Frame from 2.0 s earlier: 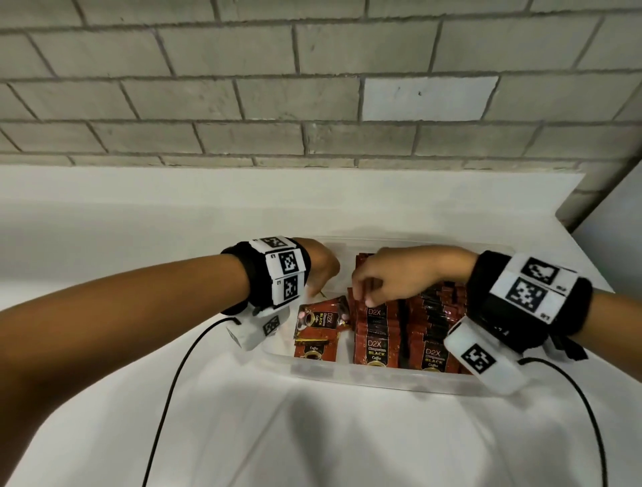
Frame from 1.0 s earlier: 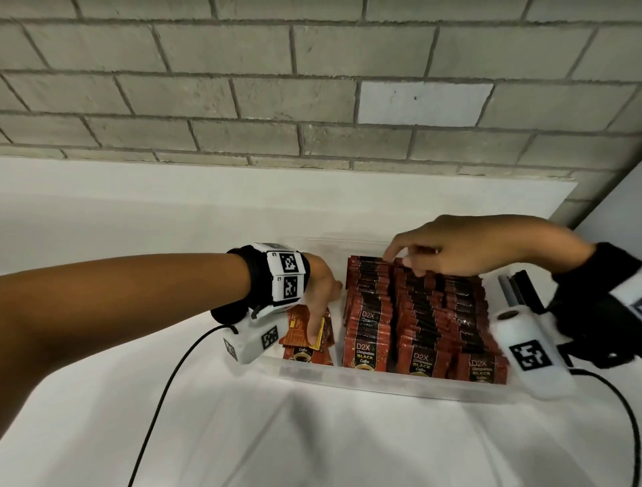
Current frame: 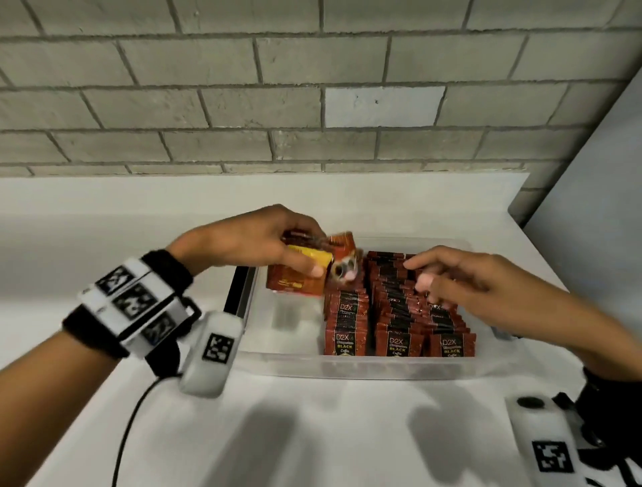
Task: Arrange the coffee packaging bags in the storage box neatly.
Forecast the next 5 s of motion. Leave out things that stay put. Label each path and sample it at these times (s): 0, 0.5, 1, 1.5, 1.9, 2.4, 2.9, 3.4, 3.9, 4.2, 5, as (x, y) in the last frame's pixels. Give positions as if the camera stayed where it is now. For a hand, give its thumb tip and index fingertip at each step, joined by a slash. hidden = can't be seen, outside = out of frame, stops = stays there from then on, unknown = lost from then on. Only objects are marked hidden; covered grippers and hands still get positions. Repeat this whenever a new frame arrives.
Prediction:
bunch of red coffee sachets: (313, 267) (351, 304) (369, 316) (360, 323) (357, 324) (362, 333) (375, 345) (390, 365) (385, 358) (387, 356) (383, 310)
left hand: (328, 270)/(332, 254) (369, 300)/(373, 281) (374, 321)/(380, 301) (370, 317)/(371, 299) (374, 331)/(366, 294) (375, 334)/(365, 302) (370, 312)/(376, 304) (394, 364)/(401, 349) (376, 356)/(377, 330) (386, 358)/(386, 329) (329, 281)/(353, 294)
right hand: (421, 280)/(400, 267) (345, 335)/(347, 279) (390, 303)/(402, 281) (421, 338)/(411, 319) (436, 352)/(402, 330) (448, 310)/(436, 288) (407, 341)/(388, 312) (427, 315)/(411, 309) (441, 316)/(420, 304) (424, 324)/(406, 309) (442, 299)/(434, 276)

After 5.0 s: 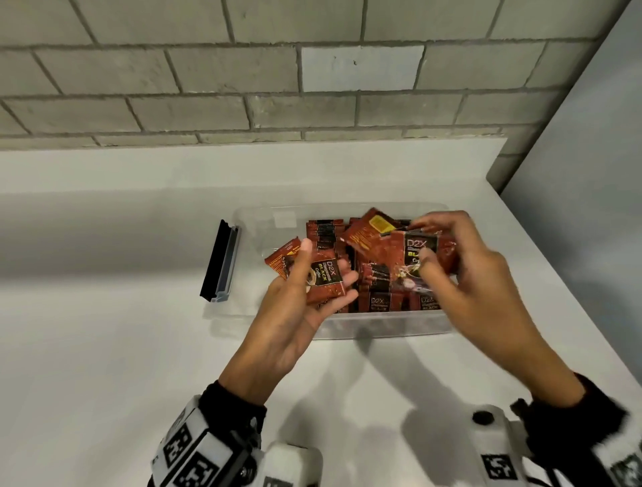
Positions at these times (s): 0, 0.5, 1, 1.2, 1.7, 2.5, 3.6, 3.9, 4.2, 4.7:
bunch of red coffee sachets: (359, 261) (319, 270) (354, 281) (352, 272) (350, 268) (366, 233) (348, 234) (351, 219) (335, 217) (321, 275)
left hand: (308, 241)/(333, 255) (333, 270)/(337, 255) (356, 290)/(353, 268) (325, 251)/(335, 252) (337, 261)/(341, 244) (325, 247)/(336, 206) (326, 206)/(306, 183) (312, 167)/(319, 182) (352, 247)/(338, 194) (320, 297)/(312, 259)
right hand: (417, 252)/(408, 228) (392, 304)/(364, 282) (386, 263)/(374, 242) (395, 255)/(382, 233) (382, 271)/(369, 251) (388, 225)/(371, 205) (372, 208)/(349, 184) (366, 209)/(349, 178) (339, 210)/(325, 176) (317, 283)/(315, 262)

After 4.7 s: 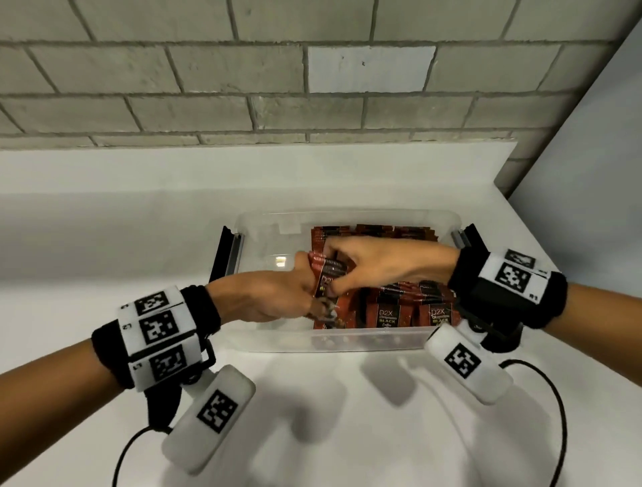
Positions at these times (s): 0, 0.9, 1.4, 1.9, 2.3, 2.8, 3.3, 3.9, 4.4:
bunch of red coffee sachets: (329, 287) (330, 309) (339, 312) stops
left hand: (328, 310)/(319, 269) (296, 319)/(318, 295) (300, 319)/(323, 312) (304, 303)/(324, 285) (310, 297)/(335, 277) (305, 303)/(331, 295) (360, 317)/(352, 293) (391, 321)/(378, 296) (406, 300)/(381, 265)
right hand: (325, 296)/(323, 273) (331, 329)/(320, 280) (365, 282)/(345, 274) (377, 265)/(361, 253) (368, 252)/(358, 242) (368, 262)/(357, 249) (393, 323)/(366, 303) (445, 308)/(436, 306) (432, 266)/(412, 246)

